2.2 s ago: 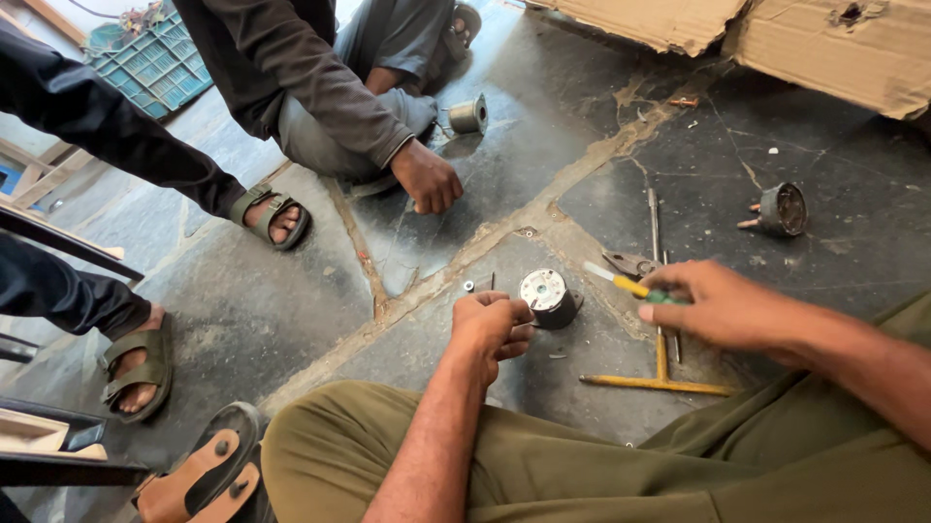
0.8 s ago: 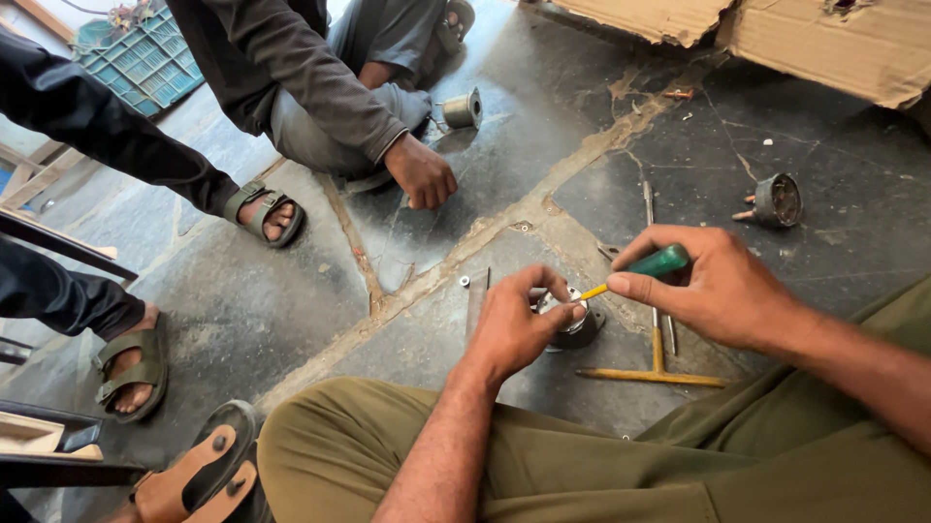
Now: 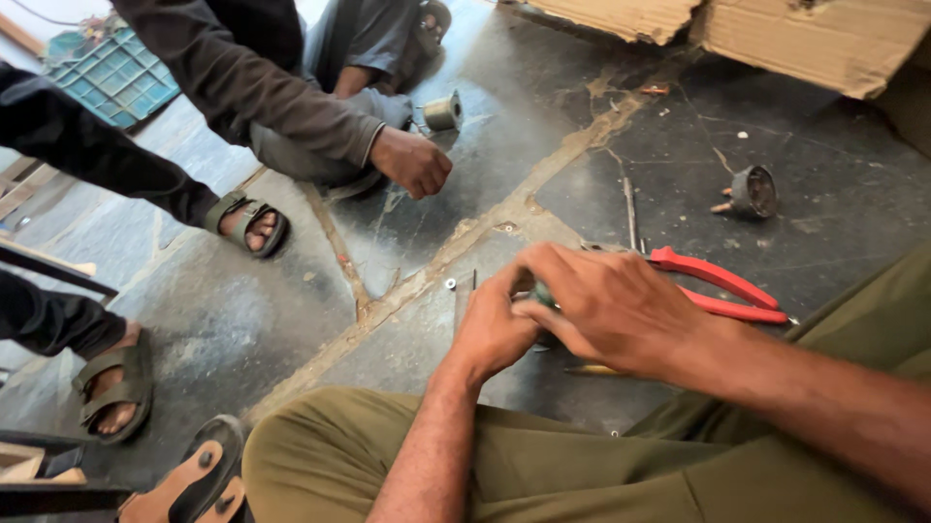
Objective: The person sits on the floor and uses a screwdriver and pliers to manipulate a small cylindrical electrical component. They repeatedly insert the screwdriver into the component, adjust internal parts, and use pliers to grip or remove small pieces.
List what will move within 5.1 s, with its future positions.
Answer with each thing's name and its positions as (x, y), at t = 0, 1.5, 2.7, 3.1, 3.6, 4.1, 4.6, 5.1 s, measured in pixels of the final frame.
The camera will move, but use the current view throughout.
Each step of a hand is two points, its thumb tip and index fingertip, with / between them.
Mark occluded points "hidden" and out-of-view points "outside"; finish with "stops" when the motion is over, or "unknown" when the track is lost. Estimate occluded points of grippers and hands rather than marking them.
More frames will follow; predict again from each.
small cylindrical component with white end: hidden (511, 262) (531, 292) (538, 302) (532, 295) stops
green and yellow screwdriver: (544, 296) (574, 244) (591, 253) (584, 244) (571, 254) (609, 244) (582, 240) (582, 259)
left hand: (544, 307)/(538, 264) (521, 279)/(501, 235) (539, 325)/(537, 269) (565, 325)/(539, 272) (562, 322)/(537, 279) (562, 321)/(546, 280) (559, 323)/(545, 284) (564, 315)/(542, 278)
right hand: (527, 316)/(529, 269) (568, 251)/(582, 225) (587, 257)/(584, 240) (575, 229)/(588, 226) (562, 243)/(580, 228) (607, 205)/(620, 227) (572, 206)/(603, 232) (564, 245)/(588, 239)

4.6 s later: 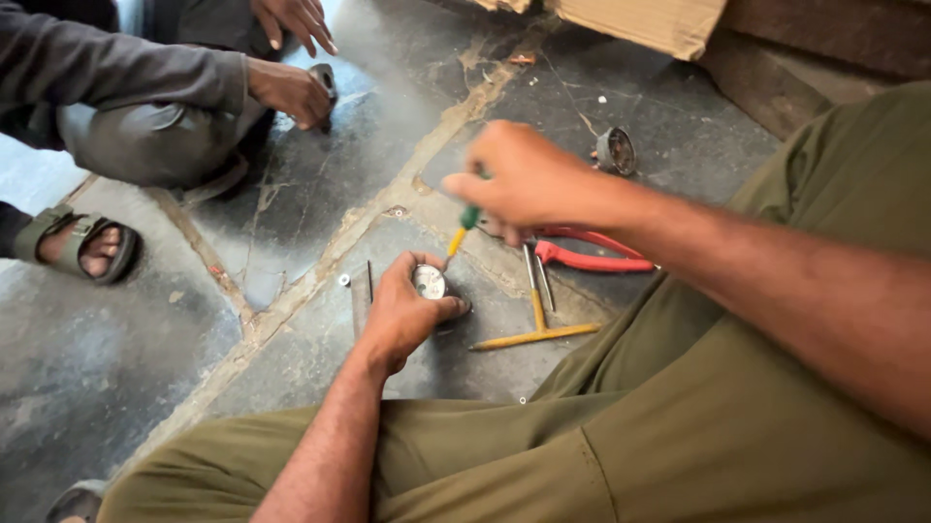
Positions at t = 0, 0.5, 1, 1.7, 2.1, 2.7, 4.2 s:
small cylindrical component with white end: (431, 286) (431, 284) (428, 285) (444, 295) hidden hidden (461, 313)
green and yellow screwdriver: (467, 221) (464, 242) (430, 267) hidden hidden hidden (321, 334)
left hand: (461, 308)/(443, 271) (464, 300)/(439, 266) (466, 295)/(433, 273) (473, 304)/(445, 279) (462, 296)/(443, 282) (483, 313)/(454, 272) (470, 355)/(457, 315)
right hand: (451, 187)/(486, 210) (446, 228)/(470, 220) (428, 255)/(462, 244) (316, 224)/(357, 247) (304, 237)/(364, 261) (317, 295)/(382, 322) (394, 301)/(401, 284)

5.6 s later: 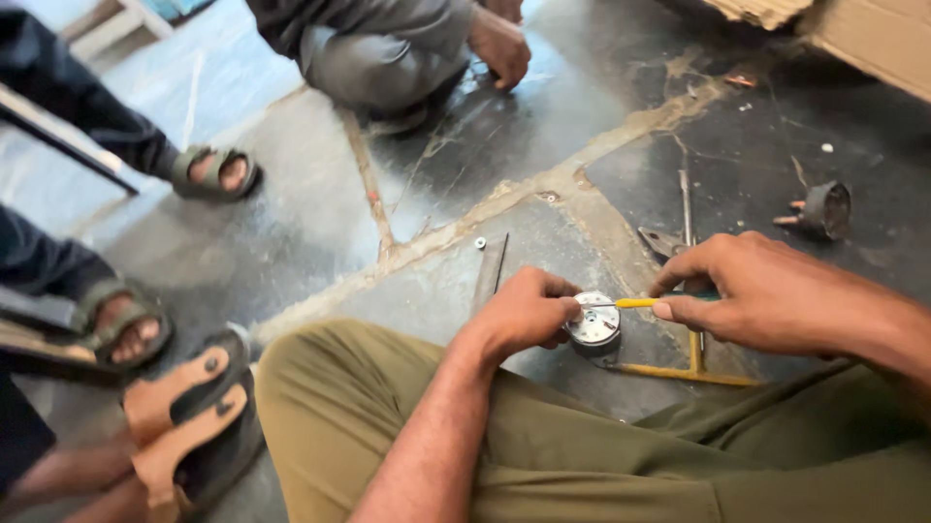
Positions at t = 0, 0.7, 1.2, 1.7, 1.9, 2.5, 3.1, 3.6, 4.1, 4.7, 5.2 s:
small cylindrical component with white end: (594, 324) (602, 330) (597, 330) (599, 333) (599, 334) (620, 357) (504, 261) (509, 256) (526, 256) (506, 245) (520, 241)
green and yellow screwdriver: (658, 302) (680, 311) stops
red-handled pliers: (672, 253) (694, 265) (713, 286) (738, 284) (743, 251) (786, 249) (647, 310) (608, 331) (633, 332) (621, 343) (607, 349)
left hand: (574, 309)/(586, 305) (592, 305)/(594, 294) (615, 380)/(597, 276) (593, 262)/(554, 305) (586, 272)/(531, 311) (641, 325)/(632, 330) (481, 220)/(488, 224) (484, 207)/(495, 219) (522, 219)/(516, 228) (493, 198)/(498, 211) (492, 198)/(515, 209)
right hand: (651, 312)/(660, 292) (686, 287)/(704, 260) (719, 334)/(712, 253) (712, 269)/(708, 269) (735, 232)/(711, 237) (772, 215)/(749, 219) (608, 326)/(604, 309) (599, 369)/(584, 339) (604, 356)/(608, 354) (593, 362)/(572, 364) (601, 342)/(559, 360)

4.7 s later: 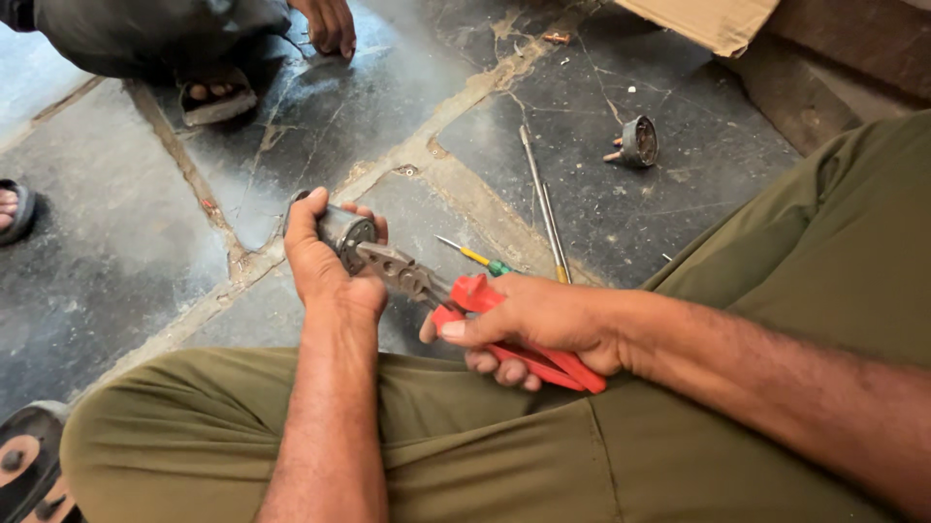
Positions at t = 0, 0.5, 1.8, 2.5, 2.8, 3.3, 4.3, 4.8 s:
small cylindrical component with white end: (342, 235) (354, 228) (362, 216) (389, 249) (416, 258) (449, 278) (436, 258) (439, 263)
green and yellow screwdriver: (487, 261) (487, 261) (487, 261) (487, 261) (487, 261) (517, 260) (543, 129) (516, 160)
red-handled pliers: (468, 305) (459, 305) (470, 293) (530, 182) (584, 208) (573, 225) stops
left hand: (315, 188)/(327, 201) (312, 187)/(343, 195) (325, 179)/(357, 187) (368, 214)/(392, 219) (408, 217)/(429, 240) (448, 230)/(451, 290) (461, 296)/(405, 241) (386, 279)/(400, 236)
right hand: (447, 331)/(433, 339) (443, 310)/(414, 340) (448, 333)/(438, 327) (539, 211)/(531, 162) (569, 233)/(586, 187) (527, 296)/(526, 265) (526, 139)/(527, 126) (497, 169)/(506, 148)

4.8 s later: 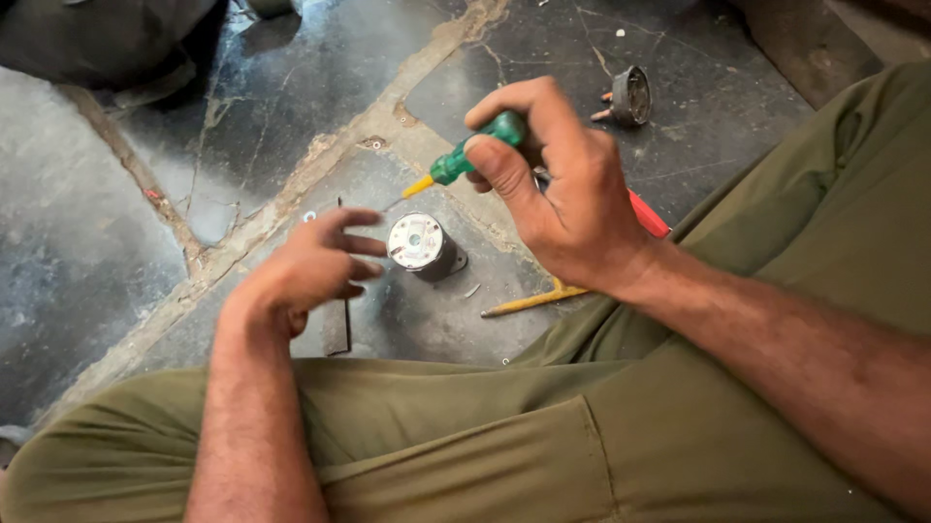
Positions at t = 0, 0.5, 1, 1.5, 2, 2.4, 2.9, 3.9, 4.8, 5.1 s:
small cylindrical component with white end: (422, 247) (422, 247) (422, 247) (422, 247) (422, 247) (422, 247) (422, 247) (411, 256) (430, 278) (435, 284)
green and yellow screwdriver: (454, 163) (319, 366) (330, 368) (336, 368) (345, 354) (345, 366) (355, 374) (436, 193) (413, 207) (417, 225)
left hand: (363, 269)/(377, 220) (305, 230)/(287, 204) (305, 227)/(282, 199) (305, 231)/(281, 201) (304, 231)/(280, 200) (306, 232)/(284, 201) (304, 223)/(283, 198) (399, 233)/(405, 222) (412, 242)/(422, 222) (424, 246)/(423, 230)
right hand: (468, 147)/(478, 121) (389, 364)/(330, 338) (401, 352)/(348, 339) (407, 348)/(353, 345) (414, 339)/(363, 339) (413, 336)/(363, 341) (418, 310)/(387, 331) (442, 208)/(451, 184) (414, 231)/(409, 193) (416, 251)/(418, 213)

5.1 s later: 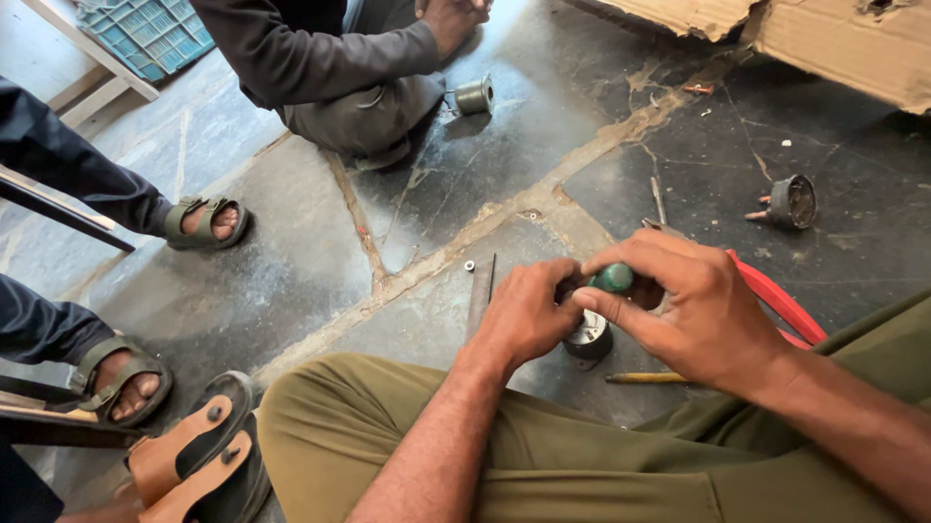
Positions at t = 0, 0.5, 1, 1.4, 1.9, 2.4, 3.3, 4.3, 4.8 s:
green and yellow screwdriver: (608, 280) (590, 318) (586, 317) (586, 336) (591, 324) (597, 322) hidden (638, 258) (610, 273)
left hand: (579, 299)/(579, 284) (596, 321)/(587, 289) (590, 320)/(579, 296) (589, 316)/(585, 291) (583, 309)/(581, 292) (592, 317)/(589, 290) (591, 294)/(598, 279) (559, 304)/(574, 283) (607, 310)/(600, 263)
right hand: (587, 301)/(592, 270) (575, 336)/(595, 302) (567, 334)/(582, 301) (562, 361)/(570, 320) (564, 351)/(563, 311) (574, 341)/(573, 304) outside (613, 235)/(623, 244) (576, 282)/(577, 240)

